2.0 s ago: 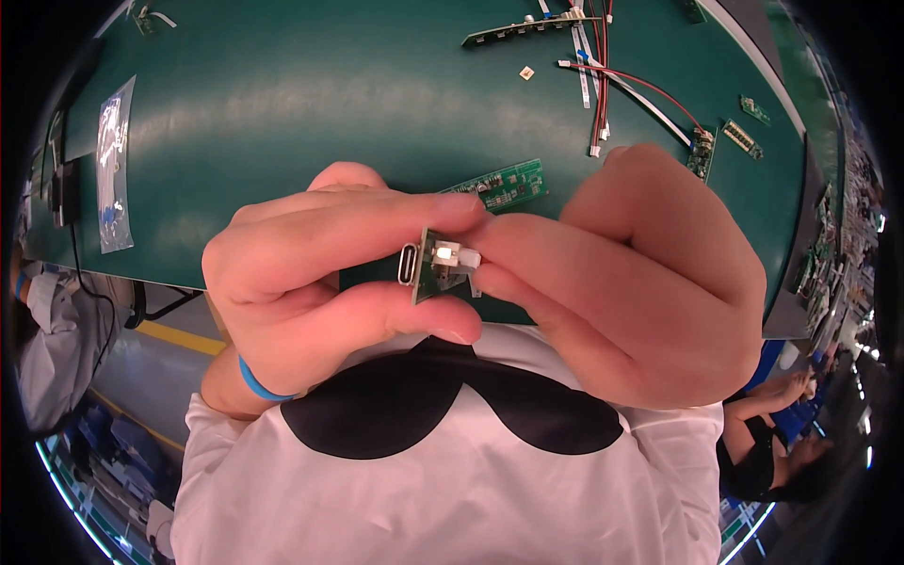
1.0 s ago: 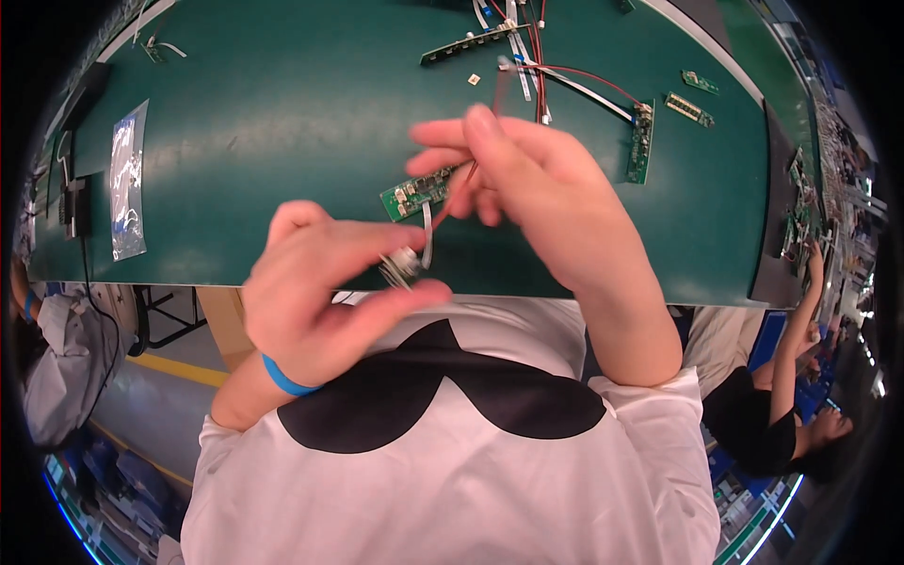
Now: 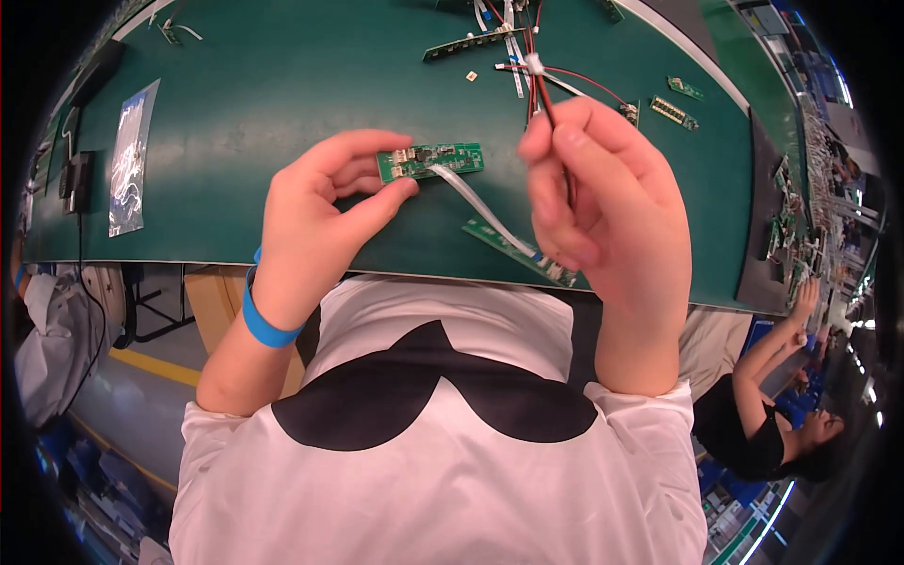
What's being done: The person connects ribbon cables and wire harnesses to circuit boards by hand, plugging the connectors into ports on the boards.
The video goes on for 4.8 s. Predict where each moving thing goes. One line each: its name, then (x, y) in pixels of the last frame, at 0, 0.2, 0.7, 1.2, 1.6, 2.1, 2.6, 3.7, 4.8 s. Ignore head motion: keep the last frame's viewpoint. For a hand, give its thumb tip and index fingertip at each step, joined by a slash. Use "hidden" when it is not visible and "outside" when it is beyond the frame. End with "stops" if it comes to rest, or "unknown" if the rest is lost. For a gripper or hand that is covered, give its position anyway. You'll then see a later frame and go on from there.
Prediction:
narrow green LED board with USB port: (520, 254) (501, 255) (491, 243) (502, 203) (511, 172) (526, 192) (525, 174) (524, 141) (518, 192)
green button board with white ribbon cable: (431, 161) (432, 157) (431, 198) (420, 198) (409, 202) (395, 210) (371, 225) (386, 226) (416, 228)
red and black wire harness with white plugs: (565, 162) (536, 187) (483, 164) (457, 224) (471, 287) (460, 293) (441, 293) (430, 295) (483, 253)
left hand: (404, 184)/(405, 146) (400, 189)/(401, 142) (416, 246)/(435, 163) (381, 274)/(460, 193) (383, 302)/(434, 218) (382, 251)/(414, 220) (367, 271)/(412, 222) (387, 262)/(422, 241) (358, 232)/(434, 216)
right hand: (571, 121)/(522, 142) (531, 149)/(502, 190) (497, 164)/(467, 185) (474, 244)/(452, 217) (484, 298)/(472, 264) (481, 300)/(472, 264) (452, 316)/(442, 280) (463, 313)/(431, 277) (567, 292)/(655, 154)

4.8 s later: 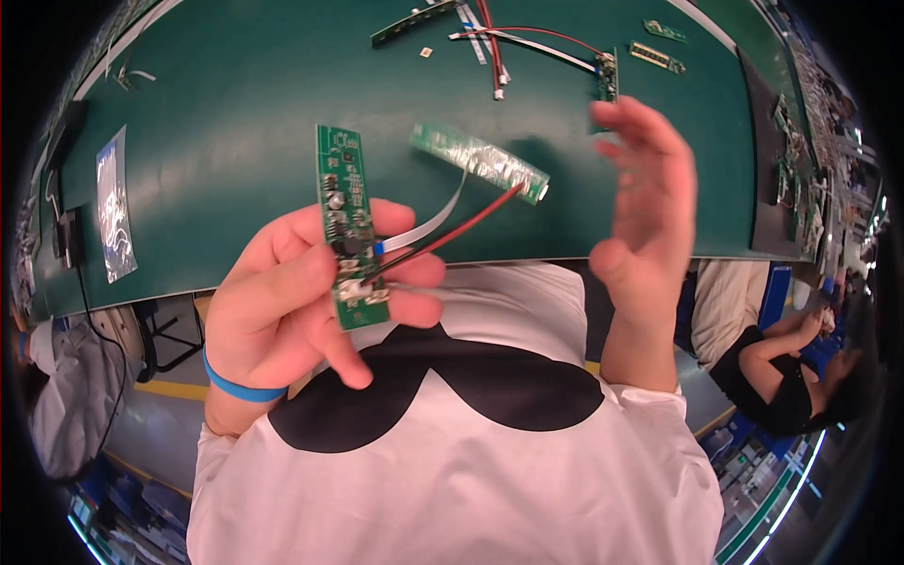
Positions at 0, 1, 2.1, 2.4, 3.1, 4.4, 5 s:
narrow green LED board with USB port: (480, 161) (675, 214) (653, 122) (617, 88) (778, 152) hidden hidden
green button board with white ribbon cable: (350, 226) (432, 161) (477, 152) (475, 176) (738, 208) hidden hidden
red and black wire harness with white plugs: (452, 234) (591, 125) (633, 206) (623, 188) (763, 200) hidden hidden
left hand: (311, 238)/(396, 203) (408, 168)/(465, 150) (515, 217)/(511, 132) (505, 229)/(506, 152) (601, 247)/(630, 183) outside outside
right hand: (554, 265)/(635, 96) (702, 178)/(696, 120) (700, 160)/(690, 99) (699, 128)/(650, 77) (779, 211)/(772, 170) (417, 201)/(424, 135) (344, 270)/(305, 226)

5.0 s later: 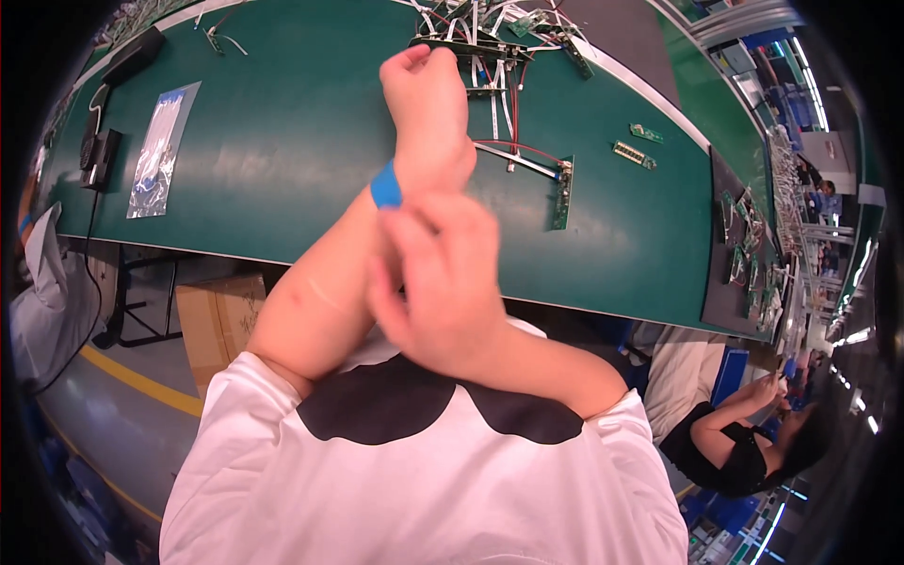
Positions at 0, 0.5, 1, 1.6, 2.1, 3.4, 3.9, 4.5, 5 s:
left hand: (444, 53)/(426, 49) (435, 42)/(405, 38) (438, 40)/(389, 34) (427, 36)/(381, 27) (434, 43)/(383, 34) (438, 47)/(388, 33) (437, 43)/(391, 34) (442, 36)/(420, 32) (586, 136)/(583, 147)
right hand: (386, 263)/(389, 214) (389, 259)/(403, 194) (373, 250)/(405, 171) (376, 222)/(419, 141) (365, 240)/(391, 161) (368, 203)/(418, 124) (354, 245)/(387, 157) (359, 280)/(377, 193) (461, 354)/(479, 287)

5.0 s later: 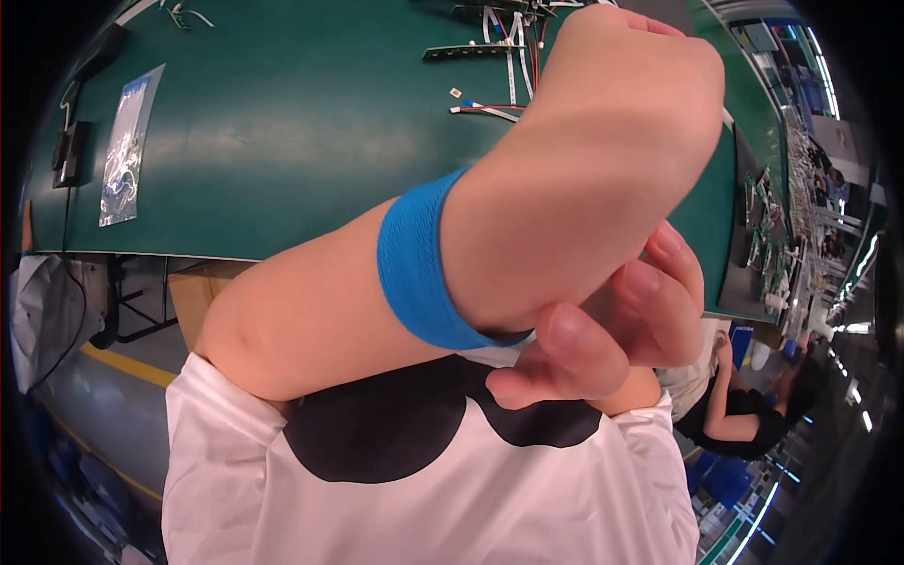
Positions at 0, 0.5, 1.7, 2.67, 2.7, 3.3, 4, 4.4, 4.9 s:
green button board with ribbon cable and red-black wires: (600, 176) (600, 176) (600, 176) (600, 176) (600, 176) (600, 176) (600, 176) (611, 189) (596, 194)
left hand: (642, 116)/(633, 127) (635, 161)/(628, 149) (635, 39)/(619, 24) (618, 110)/(642, 122) (623, 119)/(646, 132) (642, 133)/(644, 173) (494, 147)/(502, 134) (531, 154)/(545, 138) (579, 123)/(591, 120)
right hand: (489, 393)/(516, 317) (571, 366)/(587, 213) (730, 242)/(723, 260) (623, 257)/(616, 289) (637, 258)/(624, 285) (539, 359)/(572, 281) (639, 159)/(675, 128) (648, 147)/(665, 115) (602, 172)/(596, 111)

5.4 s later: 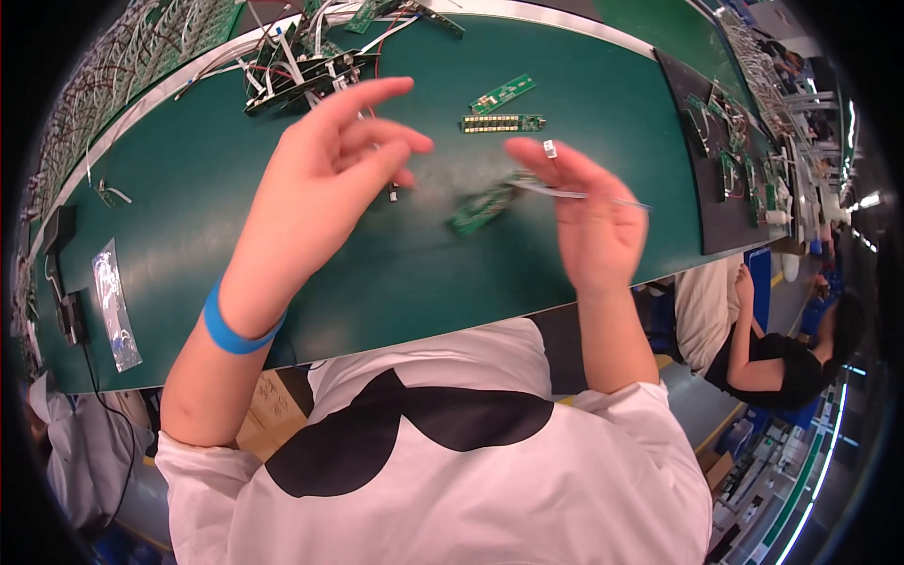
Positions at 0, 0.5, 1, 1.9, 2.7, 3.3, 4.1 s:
green button board with ribbon cable and red-black wires: (487, 205) (625, 211) hidden hidden hidden hidden (452, 213)
narrow green LED board with USB port: (503, 123) (526, 116) (415, 183) (393, 167) (404, 210) (411, 228) (360, 153)
left hand: (413, 140)/(431, 104) (510, 126)/(500, 117) (382, 206)/(379, 156) (313, 175)/(313, 153) (345, 241)/(371, 230) (357, 268)/(384, 259) (328, 165)/(339, 142)
right hand: (592, 184)/(548, 144) (635, 139)/(603, 144) (431, 184)/(440, 182) (402, 172)/(421, 189) (397, 202)/(415, 233) (400, 219)/(422, 246) (411, 179)/(425, 152)

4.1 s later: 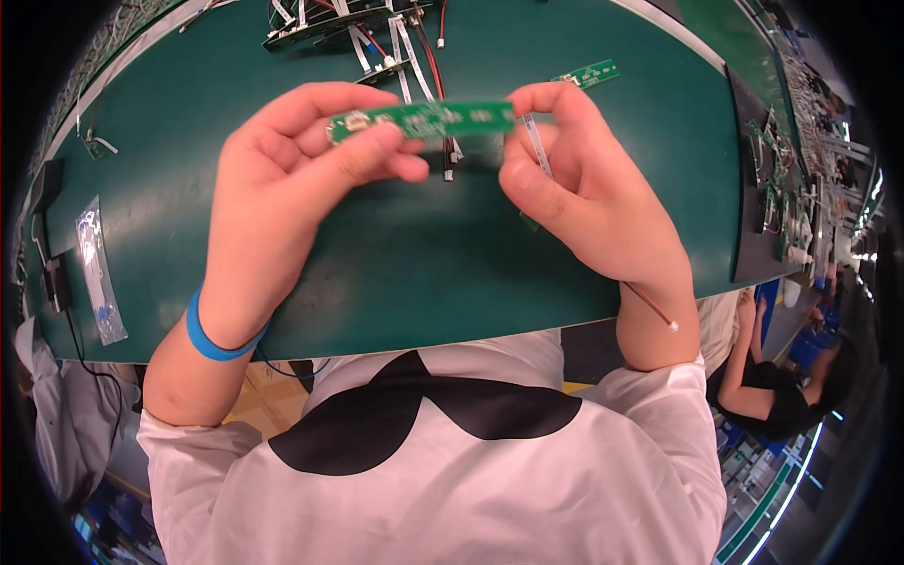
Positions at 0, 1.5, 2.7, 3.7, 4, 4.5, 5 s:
green button board with ribbon cable and red-black wires: (528, 218) (519, 189) (533, 216) (540, 202) (527, 209) (512, 211) (513, 211)
narrow green LED board with USB port: (421, 120) (387, 331) (463, 189) (472, 200) (458, 208) (445, 208) (448, 207)
left hand: (377, 131)/(392, 100) (306, 291)/(325, 224) (428, 208)/(439, 160) (441, 223)/(452, 185) (428, 231)/(441, 193) (413, 229)/(428, 198) (413, 226)/(429, 197)
right hand: (492, 171)/(505, 134) (553, 148)/(539, 154) (513, 216)/(510, 189) (497, 217)/(502, 206) (486, 219)/(485, 214) (468, 216)/(465, 213) (465, 213)/(465, 211)

